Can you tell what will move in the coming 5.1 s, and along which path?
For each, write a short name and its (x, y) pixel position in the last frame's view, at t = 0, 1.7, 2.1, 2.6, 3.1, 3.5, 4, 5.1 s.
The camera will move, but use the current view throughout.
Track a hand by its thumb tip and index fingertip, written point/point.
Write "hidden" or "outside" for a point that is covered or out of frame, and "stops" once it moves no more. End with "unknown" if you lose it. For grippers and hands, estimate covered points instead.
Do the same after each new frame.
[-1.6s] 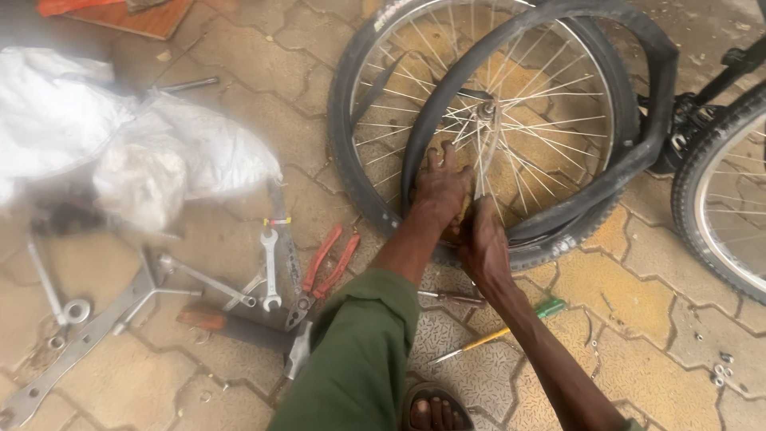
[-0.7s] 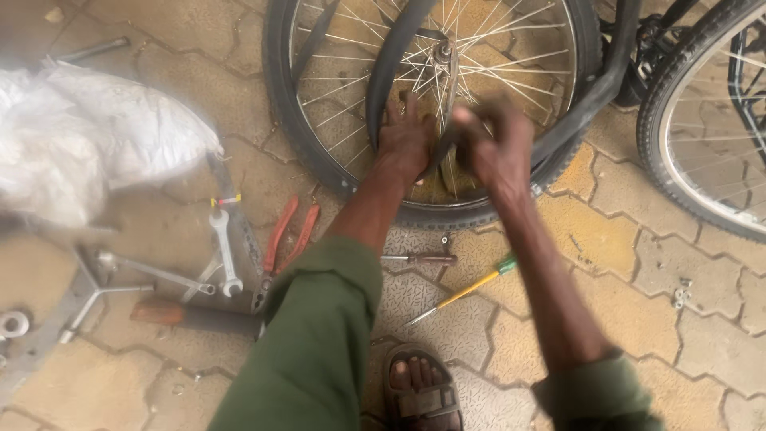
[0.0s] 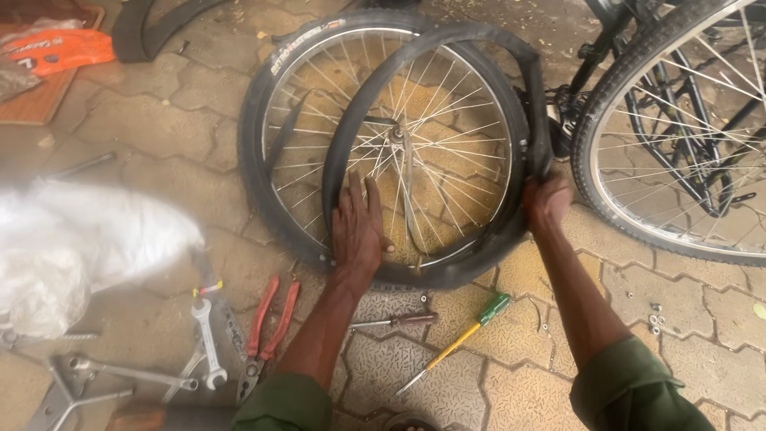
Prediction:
black rubber inner tube: (541, 156) outside outside (757, 400) stops
thin black rubber rim strip: (407, 198) (407, 198) (407, 198) (407, 198) (407, 198) (407, 198) (407, 198) (441, 220)
left hand: (388, 245)/(366, 176) (487, 219)/(482, 214) (390, 228)/(382, 213) (394, 272)/(375, 261) (379, 280)/(390, 264) (388, 265)/(397, 266) (393, 259)/(400, 260) (381, 276)/(386, 265)
right hand: (529, 169)/(535, 171) outside (662, 411)/(673, 426) (572, 278)/(574, 279) (457, 227)/(466, 213) (460, 234)/(466, 230) (467, 205)/(467, 200) (462, 239)/(470, 234)

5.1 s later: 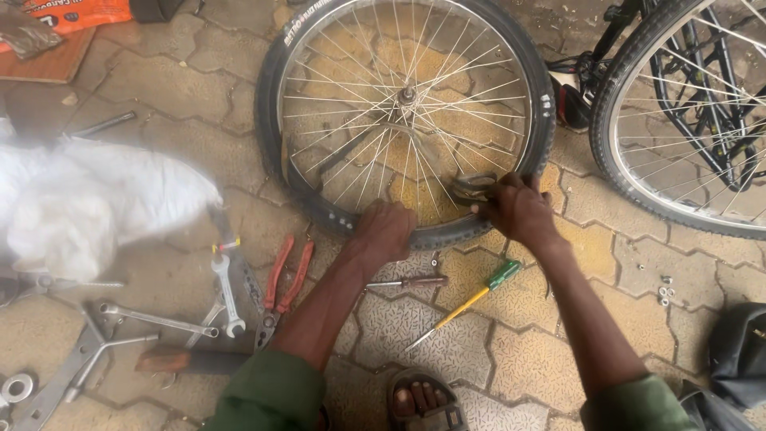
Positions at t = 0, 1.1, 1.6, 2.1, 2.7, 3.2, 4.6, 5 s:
detached bicycle wheel with black tyre: (406, 105) (405, 101) (407, 105) (407, 100) (440, 45) (426, 48) (404, 48) (427, 30)
thin black rubber rim strip: (461, 188) (433, 192) (396, 103) stops
left hand: (398, 243)/(404, 232) (409, 232)/(410, 220) (367, 191)/(359, 167) (386, 222)/(386, 180) outside outside outside outside
right hand: (480, 209)/(487, 204) (468, 112)/(460, 101) (443, 201)/(447, 174) (429, 229)/(427, 193) (580, 14)/outside outside outside outside

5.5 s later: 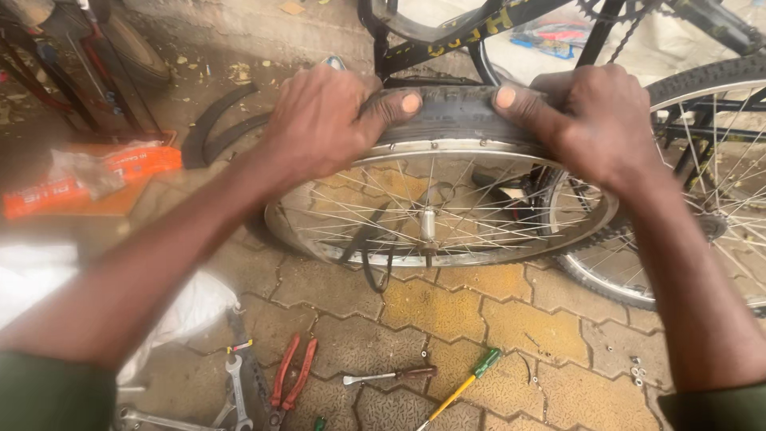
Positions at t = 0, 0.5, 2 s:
detached bicycle wheel with black tyre: (427, 215) (397, 210) (377, 208)
left hand: (407, 106)/(347, 124) (279, 102)/(267, 91) (390, 115)/(342, 30)
right hand: (500, 102)/(538, 134) (583, 161)/(595, 131) (514, 126)/(535, 106)

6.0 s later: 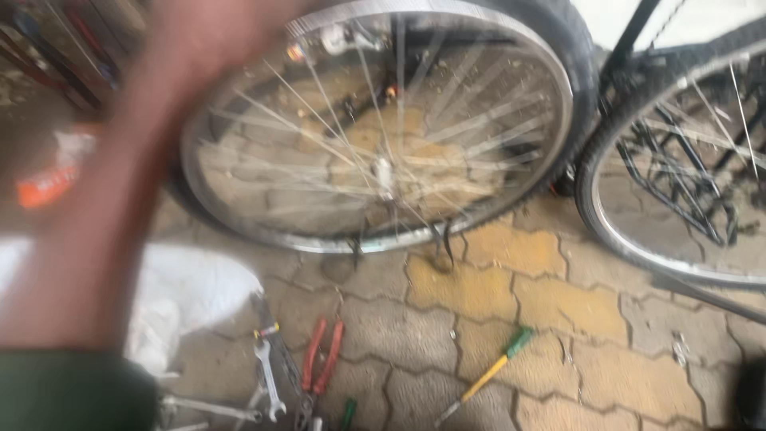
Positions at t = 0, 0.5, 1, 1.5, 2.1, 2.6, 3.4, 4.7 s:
detached bicycle wheel with black tyre: (383, 162) (403, 134) (404, 146) (402, 146) (400, 142) (384, 127) (367, 114) (367, 113)
metal tyre lever with dark red handle: hidden (569, 81) outside outside outside outside outside outside
left hand: outside/(272, 10) (439, 7)/(336, 44) outside/(355, 43) outside/(363, 39) outside/(363, 28) outside outside/(319, 2) outside/(344, 36)
right hand: (718, 227)/(707, 205) (622, 107)/(612, 90) outside (573, 15)/(569, 6) (541, 11)/(551, 46) (508, 7)/(507, 15) (442, 22)/(447, 48) outside

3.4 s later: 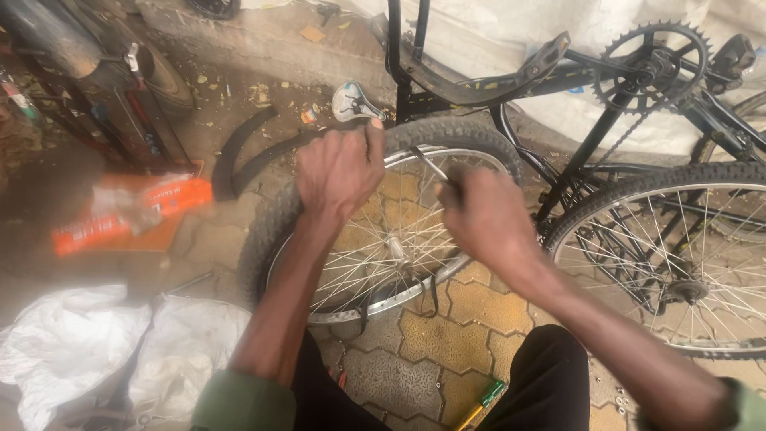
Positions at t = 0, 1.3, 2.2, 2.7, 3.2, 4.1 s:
detached bicycle wheel with black tyre: (393, 239) (398, 253) hidden hidden (402, 250) (404, 266)
metal tyre lever with dark red handle: (440, 175) (461, 146) hidden hidden hidden (426, 104)
yellow screwdriver with green handle: (476, 413) (476, 413) (476, 413) (476, 413) (449, 412) (528, 262)
left hand: (378, 122)/(362, 158) (405, 153)/(382, 193) unknown
right hand: (450, 193)/(451, 205) (468, 140)/(506, 120) (458, 193)/(473, 196) (488, 327)/(489, 329) (468, 397)/(458, 394) (599, 319)/(578, 268)

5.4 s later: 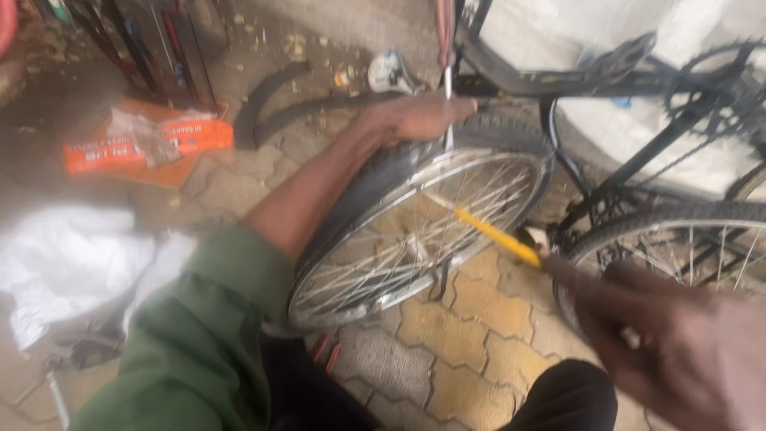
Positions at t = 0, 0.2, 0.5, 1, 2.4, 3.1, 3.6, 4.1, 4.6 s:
metal tyre lever with dark red handle: (446, 66) (448, 76) (425, 67) (437, 70) (403, 66) (396, 69) (412, 63) (412, 59) (395, 54)
yellow screwdriver with green handle: (509, 244) (493, 223) (454, 230) (450, 270) (594, 190) (558, 201) (516, 231) (419, 203) (383, 219)
left hand: (475, 104)/(473, 114) (468, 113)/(448, 128) (458, 101)/(451, 116) (470, 107)/(464, 106) (444, 102)/(428, 124) (429, 102)/(418, 117) (445, 98)/(436, 107) (441, 98)/(432, 107) (432, 90)/(430, 100)
right hand: (587, 317)/(562, 278) (576, 272)/(531, 230) (514, 306)/(492, 253) (480, 335)/(476, 282) (620, 249)/(602, 222) (553, 245)/(551, 217) (549, 287)/(540, 248) (536, 267)/(490, 225) (458, 303)/(434, 236)

